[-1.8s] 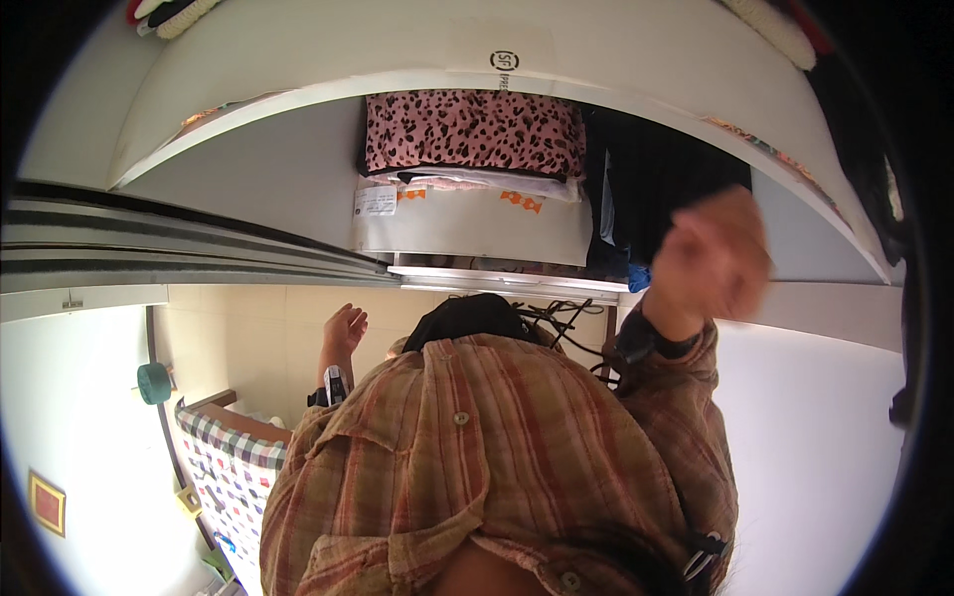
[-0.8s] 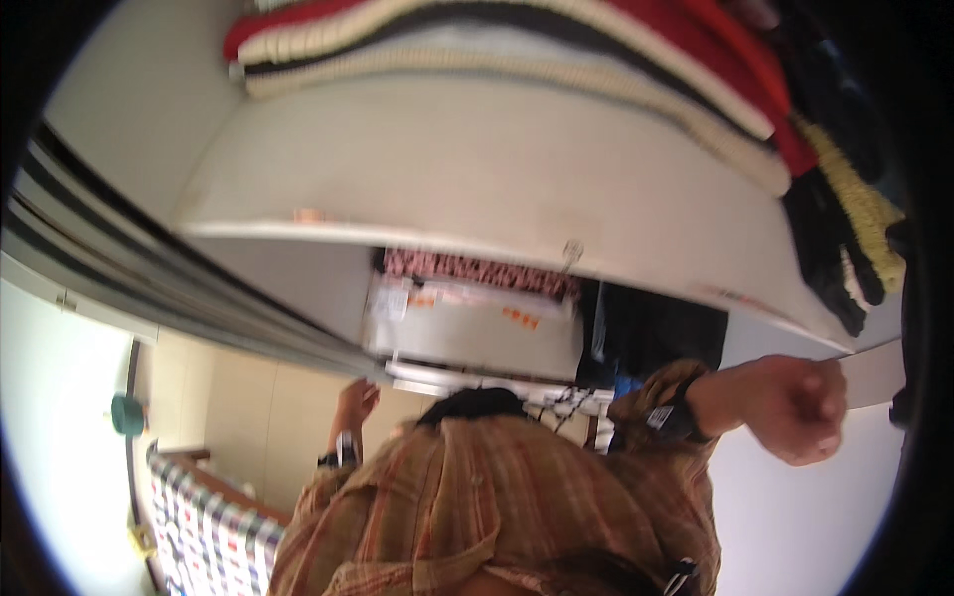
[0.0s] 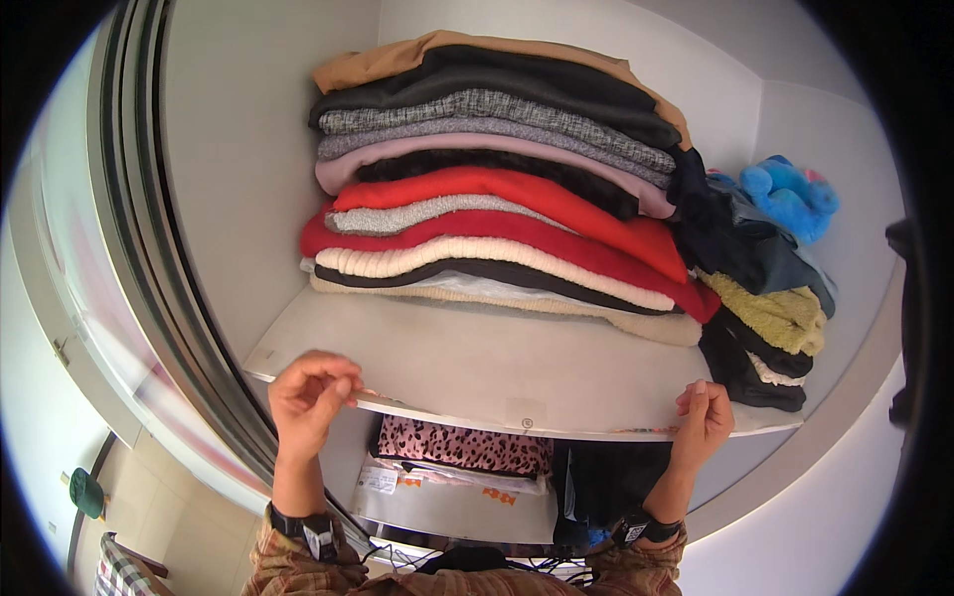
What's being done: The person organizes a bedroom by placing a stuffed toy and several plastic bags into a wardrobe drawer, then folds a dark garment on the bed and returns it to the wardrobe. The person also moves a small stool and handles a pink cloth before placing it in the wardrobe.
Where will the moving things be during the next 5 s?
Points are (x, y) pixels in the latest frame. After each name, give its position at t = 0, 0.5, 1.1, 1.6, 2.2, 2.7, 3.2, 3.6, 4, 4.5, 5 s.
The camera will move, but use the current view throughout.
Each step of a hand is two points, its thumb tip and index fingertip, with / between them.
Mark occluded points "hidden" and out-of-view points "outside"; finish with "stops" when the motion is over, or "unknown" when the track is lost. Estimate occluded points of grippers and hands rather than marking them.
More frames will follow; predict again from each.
blue plush toy: (789, 198) (789, 198) (789, 198) (780, 193) (828, 493) outside hidden hidden hidden hidden hidden
stack of tan and dark folded clothes: (492, 70) (492, 70) (492, 70) (492, 70) (492, 70) (492, 70) (492, 70) (492, 70) (492, 70) (500, 77) (527, 67)
left hand: (347, 388)/(344, 369) (353, 335)/(353, 321) (363, 355)/(358, 329) (356, 350)/(348, 326) (349, 344)/(345, 324) (484, 358)/(484, 342) (509, 351)/(518, 341) (507, 335)/(508, 320) (480, 310)/(478, 294) (506, 180)/(501, 143) (491, 39)/(499, 53)
right hand: (699, 385)/(690, 393) (682, 384)/(675, 392) (778, 337)/(780, 332) (799, 212)/(812, 210) (815, 574)/(826, 563) outside outside (749, 421)/(754, 404) (630, 137)/(624, 89) (618, 109)/(605, 76) (630, 85)/(616, 58)

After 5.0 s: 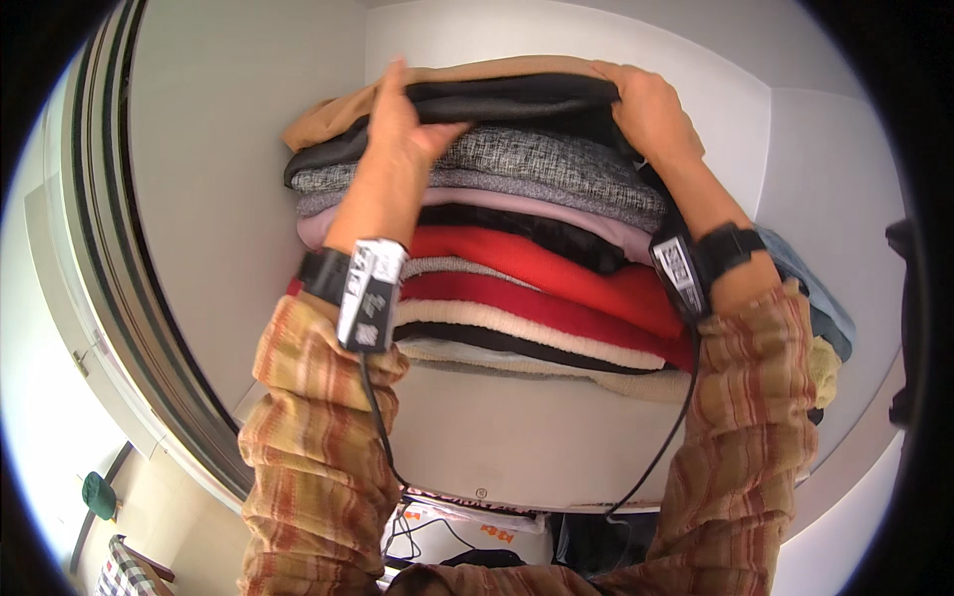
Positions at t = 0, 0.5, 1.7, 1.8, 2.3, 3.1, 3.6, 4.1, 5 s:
stack of tan and dark folded clothes: (484, 92) (462, 114) (546, 100) (578, 135) hidden hidden hidden hidden hidden
left hand: (406, 62)/(432, 79) (397, 95)/(393, 90) (402, 36)/(399, 29) (404, 8)/(399, 1) unknown
right hand: (623, 103)/(599, 64) (606, 153)/(606, 120) (728, 40)/(719, 31) (829, 88)/(813, 64) unknown

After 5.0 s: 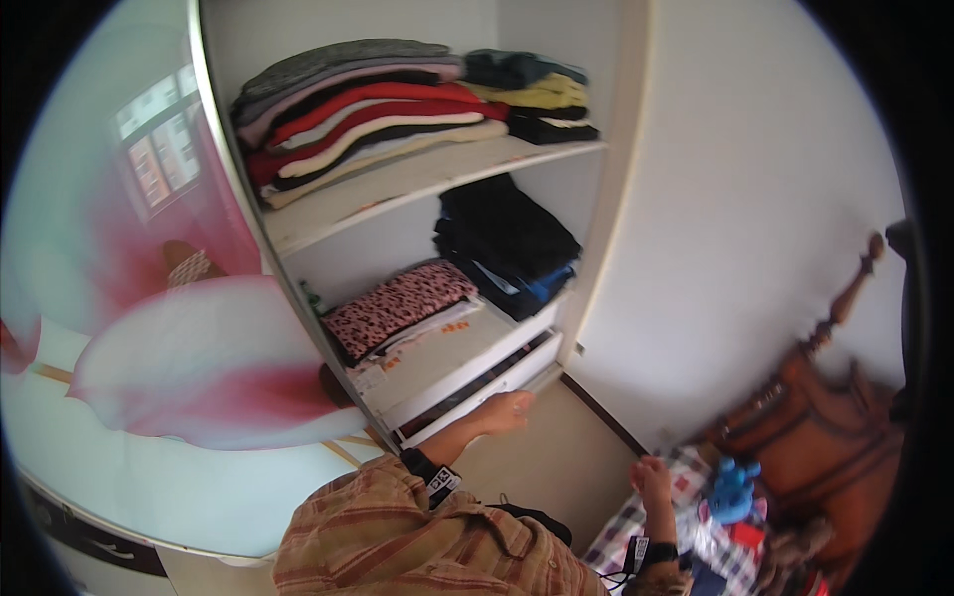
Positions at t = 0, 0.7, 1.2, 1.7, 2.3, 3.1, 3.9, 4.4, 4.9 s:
stack of gray, pink and black folded sweaters: (343, 74) (343, 74) (343, 74) (344, 57) (354, 49) (380, 39) (410, 43) (415, 41) (443, 46)
left hand: (519, 420)/(529, 396) (403, 191)/(398, 167) (373, 115)/(370, 105) (387, 66)/(384, 65) (364, 52)/(366, 50) (380, 49)/(386, 43) (395, 65)/(385, 63) (396, 63)/(385, 62) (409, 62)/(400, 63)
right hand: (638, 467)/(639, 461) (504, 156)/(502, 152) (434, 81)/(428, 66) (406, 53)/(386, 16) (442, 52)/(426, 13) (464, 23)/(459, 1) (519, 29)/(498, 46) (507, 37)/(498, 42) (539, 49)/(531, 49)

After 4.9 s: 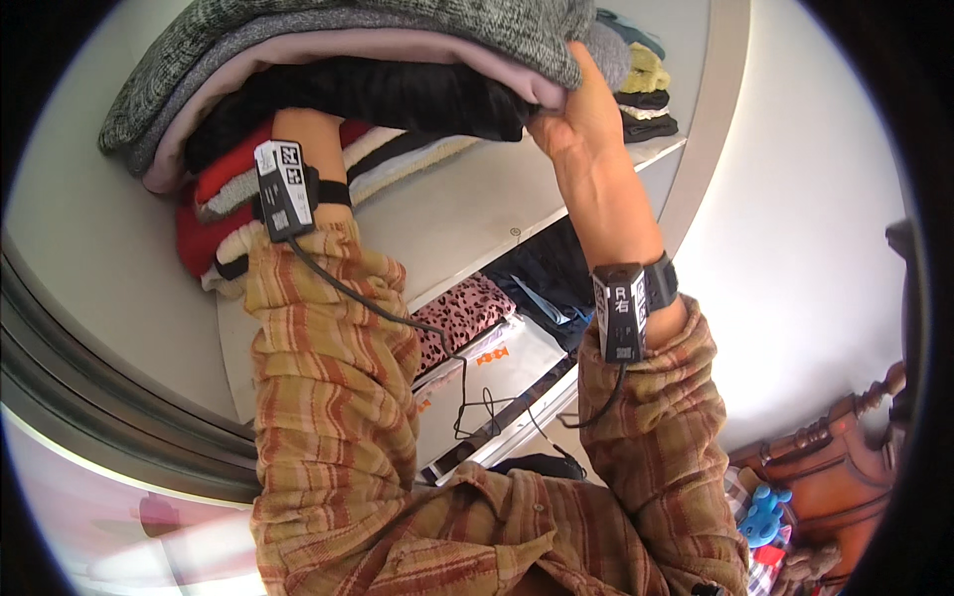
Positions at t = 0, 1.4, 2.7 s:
stack of gray, pink and black folded sweaters: (365, 54) outside outside
left hand: (287, 122)/(278, 124) outside outside
right hand: (567, 41)/(547, 39) outside outside

